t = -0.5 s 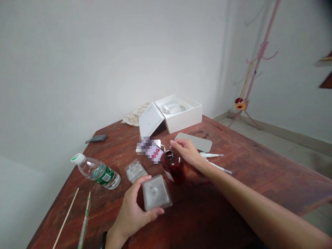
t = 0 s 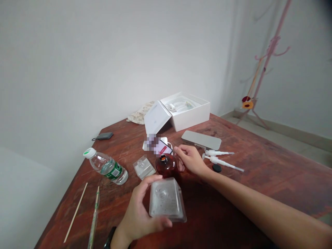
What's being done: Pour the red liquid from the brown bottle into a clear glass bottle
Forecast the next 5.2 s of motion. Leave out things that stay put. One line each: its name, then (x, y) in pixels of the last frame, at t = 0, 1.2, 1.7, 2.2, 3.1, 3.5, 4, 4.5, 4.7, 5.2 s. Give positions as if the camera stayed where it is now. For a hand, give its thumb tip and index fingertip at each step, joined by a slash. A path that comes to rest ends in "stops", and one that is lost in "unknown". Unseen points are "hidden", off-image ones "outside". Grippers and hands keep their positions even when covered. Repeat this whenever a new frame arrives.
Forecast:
clear square glass bottle: (167, 200) (163, 200) (184, 174) (196, 146) (182, 156) (182, 153) (178, 154) (176, 156) (175, 157) (175, 159)
brown bottle with white label: (167, 168) (167, 168) (167, 168) (167, 168) (165, 177) (157, 178) (160, 178) (160, 177) (161, 178) (163, 179)
left hand: (171, 227)/(159, 179) (169, 228)/(149, 179) (130, 199)/(147, 171) (144, 180)/(153, 188) (168, 194)/(155, 164) (160, 187)/(151, 163) (163, 189)/(153, 166) (163, 186)/(153, 165) (166, 188)/(155, 166) (169, 190)/(157, 166)
right hand: (173, 146)/(177, 158) (168, 232)/(160, 190) (195, 196)/(178, 160) (203, 157)/(190, 136) (189, 162)/(176, 148) (190, 160)/(178, 145) (186, 164)/(177, 142) (185, 165)/(174, 141) (185, 164)/(174, 142) (187, 165)/(172, 144)

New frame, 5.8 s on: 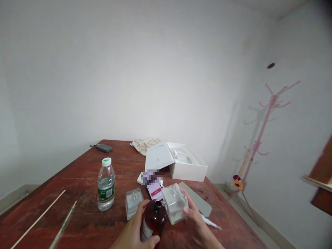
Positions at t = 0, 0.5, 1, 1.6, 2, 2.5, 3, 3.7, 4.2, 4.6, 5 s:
brown bottle with white label: (154, 222) (150, 224) (147, 218) (148, 222) (148, 222) (149, 222) (149, 222) stops
left hand: (157, 239)/(152, 202) (154, 240)/(151, 204) (153, 229)/(149, 196) (155, 234)/(151, 199) (156, 238)/(152, 199) (156, 240)/(152, 200) (156, 241)/(153, 201) (158, 246)/(154, 205) (158, 245)/(155, 204) (158, 246)/(155, 204) (158, 247)/(156, 206)
right hand: (185, 208)/(174, 188) (179, 211)/(171, 190) (178, 209)/(174, 192) (182, 208)/(176, 191) (182, 209)/(177, 190) (183, 208)/(179, 192) (183, 209)/(179, 190) (183, 210)/(179, 188) (183, 210)/(180, 188) (184, 211)/(181, 191) (184, 212)/(181, 187)

